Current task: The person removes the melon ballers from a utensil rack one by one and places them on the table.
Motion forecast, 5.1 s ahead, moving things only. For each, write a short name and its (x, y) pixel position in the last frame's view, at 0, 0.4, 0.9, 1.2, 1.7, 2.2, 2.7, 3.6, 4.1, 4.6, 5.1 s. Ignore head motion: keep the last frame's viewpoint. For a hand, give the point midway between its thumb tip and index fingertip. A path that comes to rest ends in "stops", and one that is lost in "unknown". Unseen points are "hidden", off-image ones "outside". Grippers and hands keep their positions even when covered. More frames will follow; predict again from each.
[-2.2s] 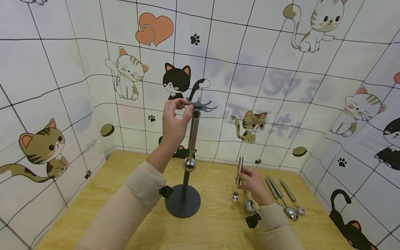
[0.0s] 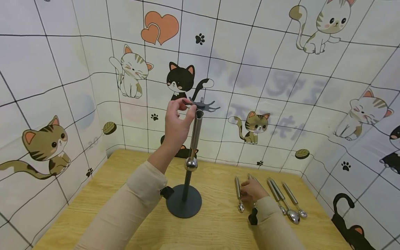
large steel melon baller: (195, 141) (195, 141) (195, 141) (195, 141) (195, 141) (194, 141) (194, 142) (202, 145) (222, 150) (234, 159) (244, 166)
right hand: (244, 187) (246, 186) (240, 173) (232, 154) (208, 134) (197, 130) (197, 130) (206, 132) (227, 138) (239, 148) (249, 157)

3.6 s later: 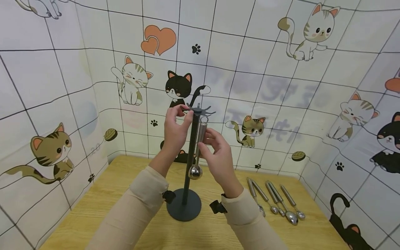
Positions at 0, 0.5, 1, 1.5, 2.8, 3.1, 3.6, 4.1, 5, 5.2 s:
large steel melon baller: (199, 148) (219, 153) (231, 162) (241, 168) (262, 182) (268, 185) (278, 188) (287, 191) (305, 198) (306, 200)
right hand: (203, 135) (223, 140) (235, 151) (245, 159) (267, 171) (274, 174) (284, 176) (293, 179) (309, 182) (310, 183)

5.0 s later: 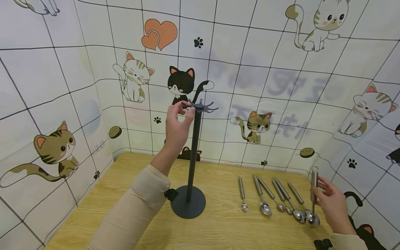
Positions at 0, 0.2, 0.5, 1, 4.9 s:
large steel melon baller: (314, 197) (315, 198) (317, 202) (321, 206) (315, 203)
right hand: (319, 180) (319, 181) (321, 184) (323, 188) (304, 164)

